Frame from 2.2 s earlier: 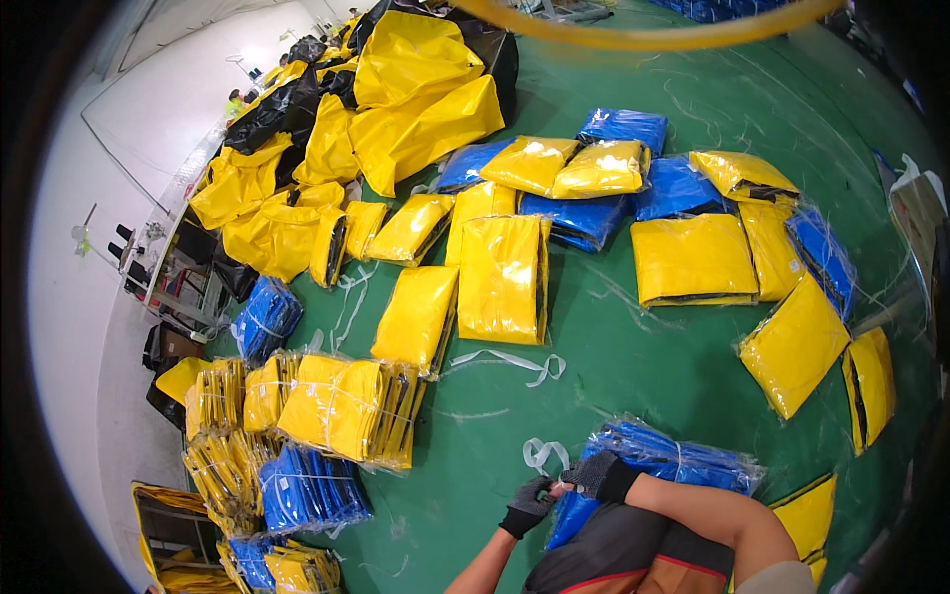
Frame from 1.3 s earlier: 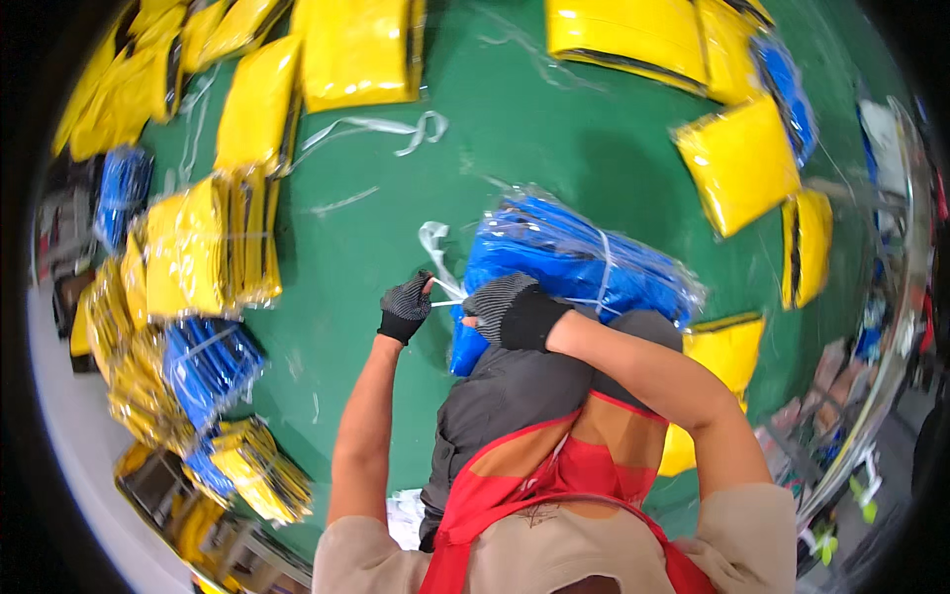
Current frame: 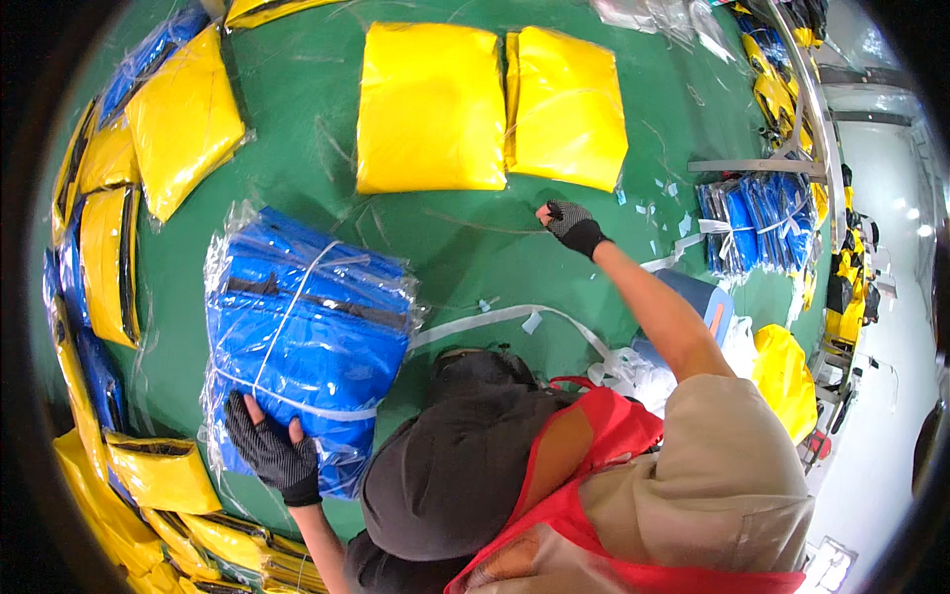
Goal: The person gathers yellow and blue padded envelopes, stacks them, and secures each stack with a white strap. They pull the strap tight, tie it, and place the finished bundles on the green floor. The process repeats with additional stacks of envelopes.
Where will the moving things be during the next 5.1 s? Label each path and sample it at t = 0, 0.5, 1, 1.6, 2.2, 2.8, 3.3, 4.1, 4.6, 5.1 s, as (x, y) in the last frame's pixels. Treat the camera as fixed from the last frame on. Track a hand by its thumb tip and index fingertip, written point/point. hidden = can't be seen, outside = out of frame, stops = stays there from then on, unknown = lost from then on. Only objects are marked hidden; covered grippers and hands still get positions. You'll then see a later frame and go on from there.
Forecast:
bundle of blue padded envelopes: (309, 345) (307, 340) (291, 394) (291, 394) (291, 394) (291, 394) (291, 394) (327, 557) (490, 555) hidden
white tying strap: (275, 389) (275, 389) (275, 389) (288, 416) (284, 460) (280, 486) (280, 486) (382, 578) (482, 556) hidden
orange-handled snips: hidden (567, 127) (456, 173) (302, 485) (340, 505) (335, 509) hidden hidden hidden (629, 185)
left hand: (294, 419)/(246, 394) (287, 456)/(244, 451) (318, 485)/(286, 475) (361, 533)/(368, 523) (360, 540)/(371, 530) (379, 520)/(390, 510) (340, 526)/(333, 528) outside (497, 589)/outside (361, 409)/(330, 398)
right hand: (545, 214)/(542, 207) (583, 138)/(574, 123) (468, 194)/(446, 171) (291, 489)/(317, 483) (328, 507)/(355, 506) (326, 509)/(349, 509) (339, 170)/(341, 176) (217, 395)/(220, 397) (393, 554)/(393, 541) (616, 193)/(599, 188)

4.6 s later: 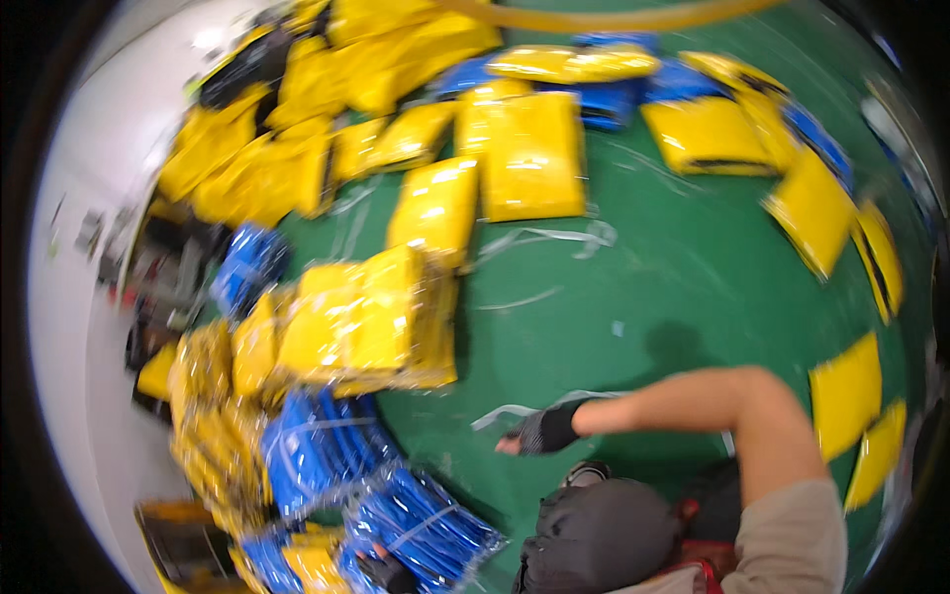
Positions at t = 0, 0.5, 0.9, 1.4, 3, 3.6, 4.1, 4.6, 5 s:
orange-handled snips: hidden (844, 524) (849, 507) (855, 483) hidden hidden hidden (797, 329) (786, 325)
long white strap: (731, 457) (731, 457) (712, 491) (771, 477) (627, 295) (627, 295) (600, 310) (569, 276) (569, 276)
yellow padded envelope: (531, 156) (531, 156) (531, 156) (531, 156) (531, 156) (581, 163) (749, 271) (755, 267) (676, 318)
left hand: (382, 544)/(356, 543) (661, 409)/(675, 379) (746, 228)/(739, 227) (738, 487)/(747, 466) (420, 213)/(397, 214) (496, 178)/(495, 174) (575, 168)/(572, 167) (700, 240)/(698, 234) (629, 337)/(629, 300)
right hand: (509, 448)/(508, 445) (842, 518)/(834, 514) (685, 583)/(698, 581) (842, 484)/(838, 476) (832, 277)/(829, 276) (613, 188)/(619, 194) (774, 355)/(782, 364) (802, 323)/(801, 333) (693, 368)/(698, 371)

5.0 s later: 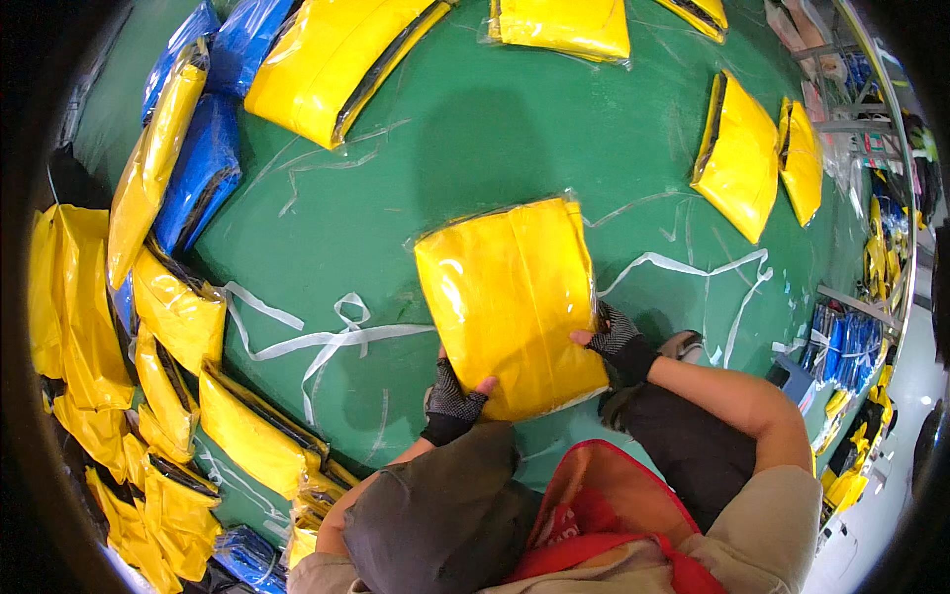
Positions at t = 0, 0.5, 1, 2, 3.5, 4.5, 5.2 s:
orange-handled snips: (630, 168) (607, 173) (640, 183) stops
yellow padded envelope: (512, 309) (535, 283) (522, 287) (464, 321) hidden hidden hidden
yellow padded envelope: (260, 434) (260, 434) (260, 434) (248, 419) hidden (510, 273) (510, 273)
yellow padded envelope: (166, 394) (166, 394) (166, 394) (166, 394) (174, 402) (156, 410) (159, 405)
yellow padded envelope: (178, 309) (178, 309) (178, 309) (178, 309) (178, 309) (178, 309) (151, 337)
yellow padded envelope: (160, 432) (160, 432) (160, 432) (160, 432) (160, 432) (149, 182) (295, 34)
yellow padded envelope: (168, 491) (168, 491) (168, 491) (168, 491) (168, 478) (154, 92) (295, 141)
left hand: (491, 379)/(450, 339) (552, 308)/(525, 251) (558, 302)/(538, 249) (238, 459)/(232, 454) (188, 461)/(174, 488) (136, 360)/(109, 325) (167, 431)/(169, 416)
right hand: (575, 333)/(577, 306) (614, 195)/(611, 173) (546, 297)/(528, 240) (248, 436)/(248, 404) (143, 379)/(140, 366) unknown

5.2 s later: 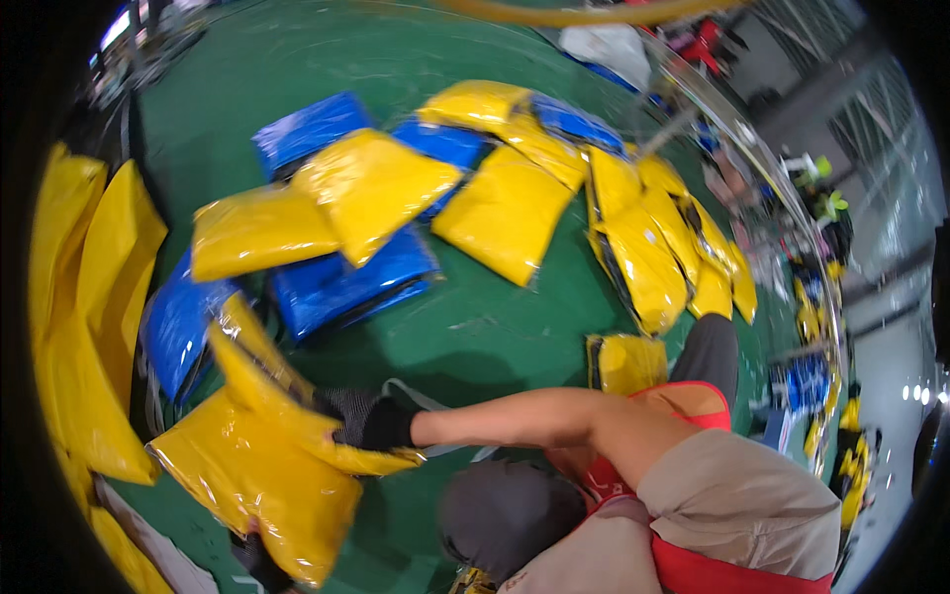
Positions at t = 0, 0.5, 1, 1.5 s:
yellow padded envelope: (260, 483) (596, 234) (673, 277) (648, 380)
yellow padded envelope: (289, 394) (677, 232) (725, 273) (725, 273)
left hand: (253, 520)/(246, 501) (562, 257)/(520, 236) (645, 309)/(612, 300) (608, 425)/(579, 414)
right hand: (328, 440)/(316, 399) (706, 236)/(720, 214) (687, 304)/(674, 279) (670, 384)/(658, 374)

